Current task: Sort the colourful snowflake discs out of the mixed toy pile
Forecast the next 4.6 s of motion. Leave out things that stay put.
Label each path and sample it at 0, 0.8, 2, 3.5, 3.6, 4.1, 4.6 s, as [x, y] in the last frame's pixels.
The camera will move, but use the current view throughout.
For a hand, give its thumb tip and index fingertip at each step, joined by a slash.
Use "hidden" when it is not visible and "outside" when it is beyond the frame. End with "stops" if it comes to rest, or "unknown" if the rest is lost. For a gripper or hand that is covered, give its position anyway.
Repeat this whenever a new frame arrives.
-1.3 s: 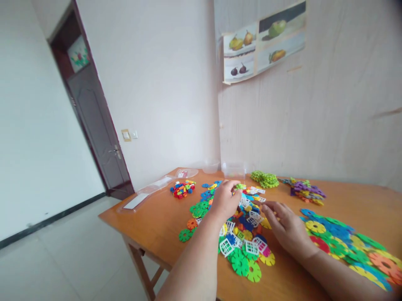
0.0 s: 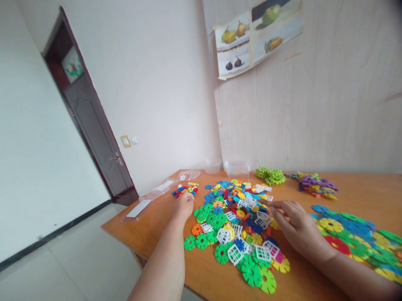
small orange block: hidden hidden hidden [223, 194] [217, 191] [176, 192] [176, 194]
left hand: [191, 200]/[191, 198] [198, 194]/[199, 194] [235, 208]/[238, 209] [225, 198]/[225, 196] [217, 192]/[217, 191] [179, 187]/[179, 188] [178, 192]/[179, 194]
right hand: [273, 211]/[268, 208] [283, 213]/[277, 210] [272, 230]/[271, 232] [268, 216]/[266, 215] [268, 217]/[266, 215] [269, 218]/[267, 218] [269, 221]/[268, 221]

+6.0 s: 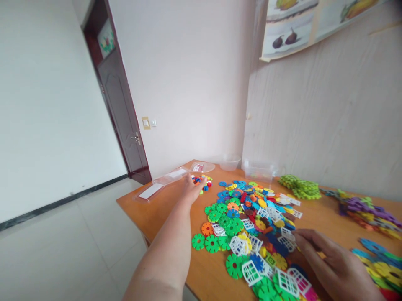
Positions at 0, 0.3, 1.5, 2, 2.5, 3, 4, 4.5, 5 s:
left hand: [204, 180]/[190, 173] [210, 191]/[194, 174] [221, 180]/[219, 175] [241, 202]/[239, 198] [239, 200]/[238, 201] [230, 190]/[230, 188] unknown
right hand: [295, 244]/[293, 241] [295, 244]/[292, 241] [291, 237]/[287, 240] [291, 236]/[285, 235] stops

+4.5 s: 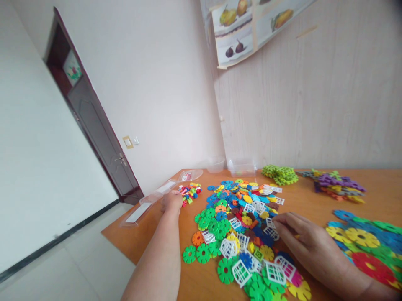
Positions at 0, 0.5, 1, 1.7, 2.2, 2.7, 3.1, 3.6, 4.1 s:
small blue block: hidden hidden hidden [221, 189] [193, 187] hidden hidden hidden hidden

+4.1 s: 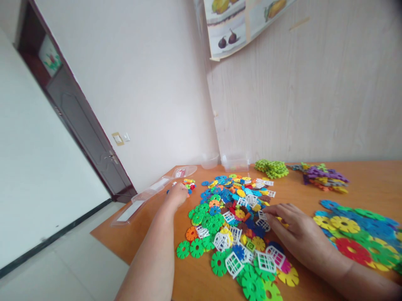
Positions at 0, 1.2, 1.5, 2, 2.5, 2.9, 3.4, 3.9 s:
small red block: hidden hidden hidden [230, 192] [204, 183] [179, 182] [179, 188] hidden
left hand: [188, 192]/[187, 195] [228, 195]/[234, 191] [230, 196]/[234, 196] [230, 197]/[234, 192] [203, 184]/[204, 181] [180, 183]/[179, 185] [182, 188]/[181, 187] [182, 186]/[182, 184]

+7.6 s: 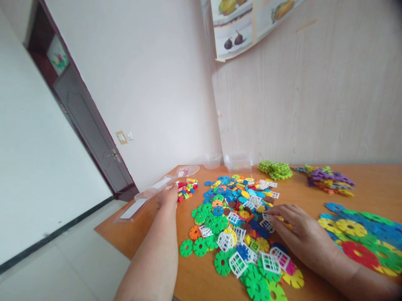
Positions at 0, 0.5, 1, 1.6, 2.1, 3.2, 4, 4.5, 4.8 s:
long red block: hidden hidden hidden hidden hidden hidden [215, 187] [201, 185] [194, 185]

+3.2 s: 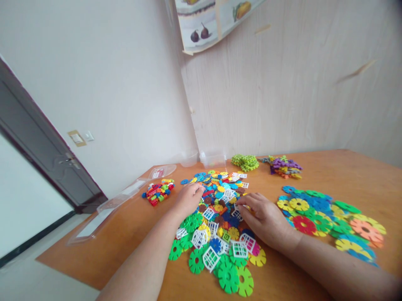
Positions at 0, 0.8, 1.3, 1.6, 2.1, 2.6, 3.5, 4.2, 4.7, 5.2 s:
long red block: hidden [191, 186] [177, 186] [169, 186] [158, 186] hidden hidden hidden hidden hidden
left hand: [203, 188]/[203, 196] [192, 188]/[193, 186] unknown

